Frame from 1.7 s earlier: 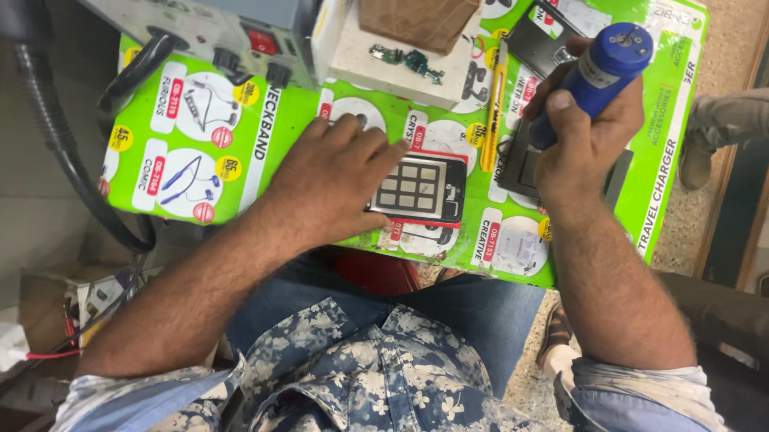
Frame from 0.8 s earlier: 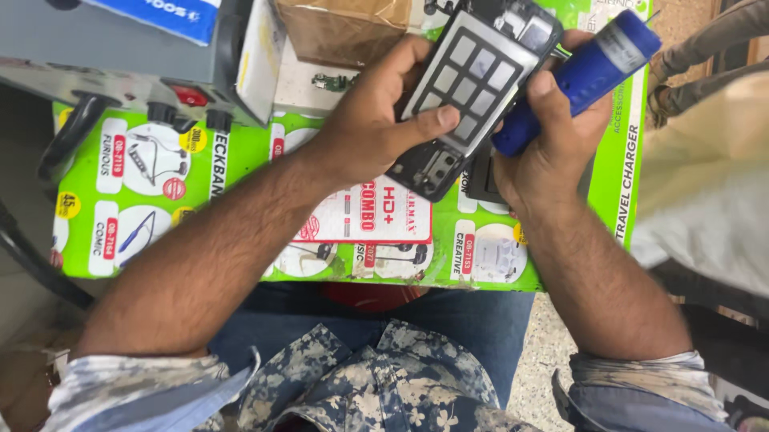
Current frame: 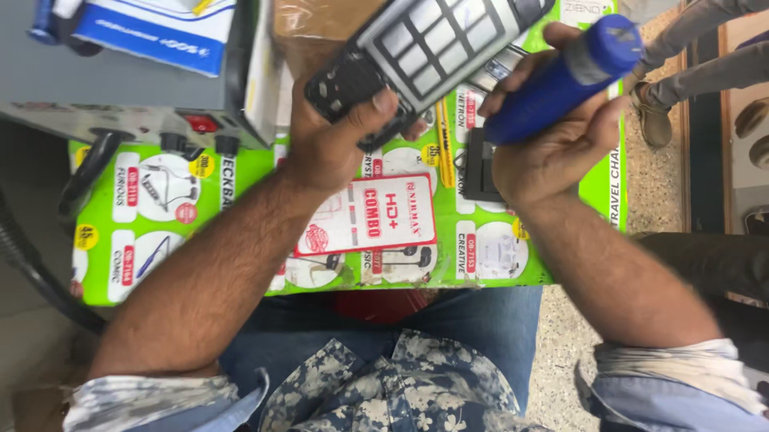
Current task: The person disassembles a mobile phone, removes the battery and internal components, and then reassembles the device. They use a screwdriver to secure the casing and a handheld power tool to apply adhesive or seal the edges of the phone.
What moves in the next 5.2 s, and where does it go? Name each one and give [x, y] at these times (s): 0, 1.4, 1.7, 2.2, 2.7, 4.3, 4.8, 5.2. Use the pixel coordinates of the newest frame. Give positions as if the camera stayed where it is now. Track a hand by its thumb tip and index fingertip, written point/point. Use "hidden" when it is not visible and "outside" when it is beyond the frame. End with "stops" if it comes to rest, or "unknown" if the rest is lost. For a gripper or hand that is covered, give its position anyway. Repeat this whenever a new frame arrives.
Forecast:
opened black phone with silver grid panel: [430, 50] [402, 36] [398, 34] [394, 38] [347, 203] [324, 204] stops
blue and yellow handheld rotary tool: [562, 82] [417, 139] [416, 138] [447, 141] [493, 107] [442, 163] [429, 146] [422, 138]
red charging cable: outside outside outside outside outside [152, 421] outside outside
left hand: [389, 92]/[400, 64] [359, 79]/[376, 49] [357, 77]/[373, 51] [339, 82]/[346, 49] [323, 215]/[327, 195] [212, 360]/[204, 360] [199, 337]/[206, 340] [214, 376]/[228, 387]
right hand: [610, 91]/[545, 39] [409, 164]/[416, 121] [410, 163]/[416, 123] [450, 166]/[431, 134] [533, 76]/[477, 66] [480, 112]/[446, 126] [450, 123]/[409, 115] [445, 121]/[406, 117]

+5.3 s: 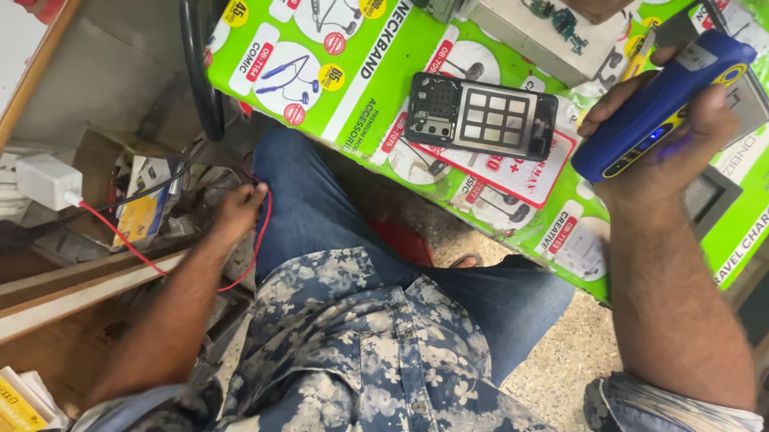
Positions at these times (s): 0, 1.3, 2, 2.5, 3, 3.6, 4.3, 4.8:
opened black phone with silver grid panel: [481, 116] [481, 116] [481, 116] [481, 116] [481, 116] [481, 116] [474, 128] [512, 127]
blue and yellow handheld rotary tool: [662, 108] [671, 140] [575, 282] [705, 143] [683, 121] [685, 126] [662, 129] [643, 142]
red charging cable: [240, 276] [306, 312] [442, 302] [480, 306] [386, 272] [527, 297] [521, 307] [401, 310]
left hand: [261, 188]/[258, 208] [257, 226]/[256, 204] [493, 236]/[513, 212] [508, 124]/[527, 113] [601, 195]/[595, 196] [601, 195]/[584, 192] [443, 169]/[483, 83] [459, 169]/[485, 76]
right hand: [716, 105]/[646, 81] [720, 145]/[643, 107] [605, 331]/[529, 290] [759, 148]/[666, 122] outside/[705, 58] [763, 116]/[710, 68] outside/[678, 56] unknown

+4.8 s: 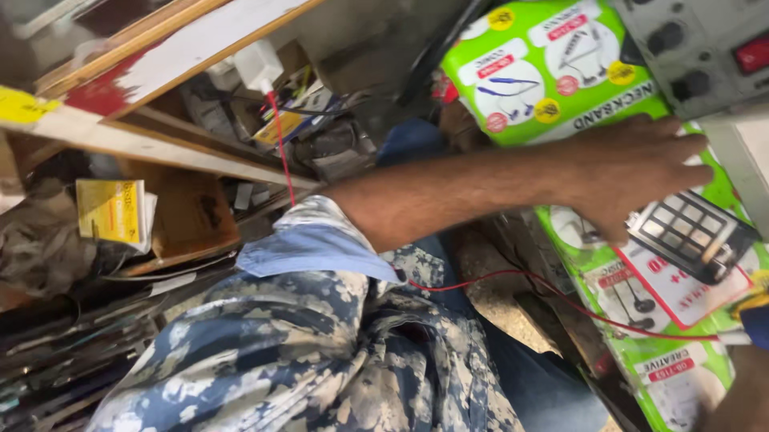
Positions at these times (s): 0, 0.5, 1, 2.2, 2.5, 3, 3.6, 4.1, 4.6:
opened black phone with silver grid panel: [679, 228] [671, 221] [671, 221] [671, 221] [656, 224] [688, 193] outside outside outside
red charging cable: [472, 297] [445, 293] [427, 290] [550, 308] [596, 342] [612, 349] [635, 355] [637, 329] [661, 311]
left hand: [608, 236]/[706, 169] [508, 214]/[498, 175] [262, 98]/[234, 79] [667, 247]/outside [653, 258]/outside [712, 245]/outside outside outside outside

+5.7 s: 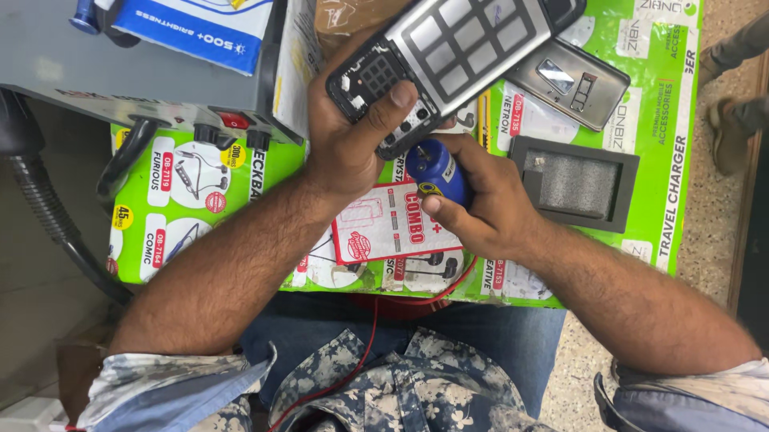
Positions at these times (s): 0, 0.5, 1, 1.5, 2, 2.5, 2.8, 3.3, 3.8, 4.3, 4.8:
blue and yellow handheld rotary tool: [436, 173] [434, 173] [433, 177] [433, 176] [441, 179] [452, 185] [455, 185] [458, 185] [451, 189] stops
left hand: [408, 93]/[417, 37] [399, 109]/[415, 48] [399, 99]/[412, 55] [397, 96]/[410, 55] [397, 97]/[405, 50] [397, 93]/[405, 46] [397, 91]/[406, 47] [396, 91]/[406, 48] [399, 93]/[414, 51] [391, 85]/[406, 36] [391, 82]/[405, 45]
right hand: [426, 201]/[427, 146] [424, 200]/[426, 148] [422, 205]/[429, 155] [425, 202]/[428, 152] [431, 200]/[433, 167] [450, 184]/[423, 166] [455, 190]/[420, 157] [457, 186]/[425, 162] [449, 196]/[419, 166] [471, 228]/[417, 153] [454, 238]/[423, 134]

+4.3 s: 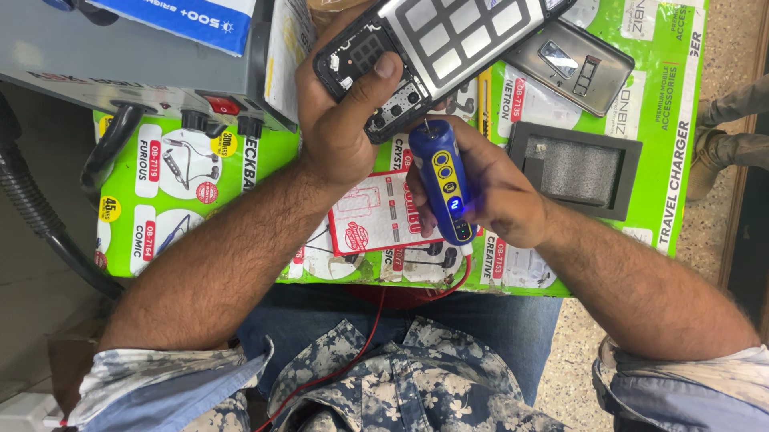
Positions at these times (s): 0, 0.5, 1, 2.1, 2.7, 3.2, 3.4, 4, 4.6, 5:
opened black phone with silver grid panel: [442, 42] [441, 41] [439, 41] [443, 47] [456, 59] [452, 57] [451, 57] [451, 55] [442, 46] [439, 46]
left hand: [389, 68]/[404, 16] [388, 65]/[403, 25] [387, 65]/[399, 23] [387, 68]/[402, 31] [400, 77]/[412, 32] [397, 80]/[412, 35] [398, 79]/[413, 34] [398, 79]/[412, 31] [392, 72]/[406, 33] [387, 70]/[404, 35]
right hand: [470, 218]/[414, 140] [453, 228]/[421, 120] [464, 221]/[423, 117] [445, 206]/[422, 133] [434, 199]/[409, 156] [440, 190]/[421, 159] [444, 189]/[422, 164] [443, 190]/[421, 164] [476, 233]/[410, 138] [462, 221]/[419, 131]

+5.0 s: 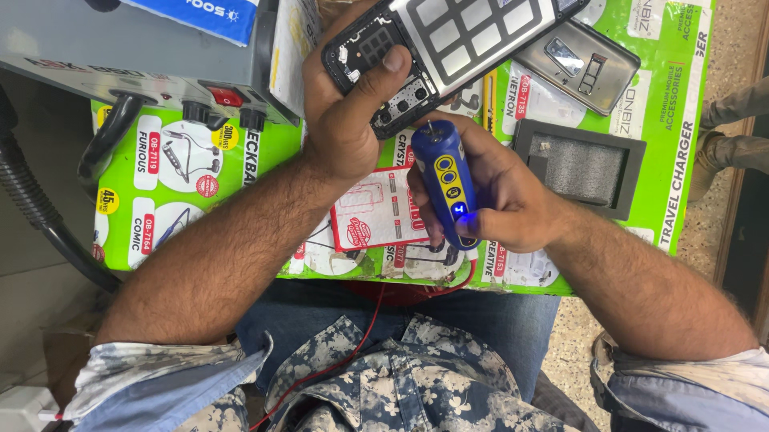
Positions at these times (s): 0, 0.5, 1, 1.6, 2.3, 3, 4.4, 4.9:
opened black phone with silver grid panel: [452, 38] [451, 37] [451, 37] [452, 39] [450, 42] [458, 49] [472, 66] [472, 67]
left hand: [398, 61]/[416, 26] [401, 57]/[418, 29] [397, 58]/[417, 26] [398, 60]/[417, 26] [398, 64]/[417, 28] [404, 69]/[422, 32] [412, 86]/[430, 48] [411, 84]/[426, 46]
right hand: [469, 219]/[426, 126] [469, 227]/[417, 135] [457, 230]/[415, 133] [460, 191]/[417, 139] [459, 184]/[417, 150] [449, 189]/[416, 158] [439, 196]/[428, 155] [436, 196]/[431, 164]

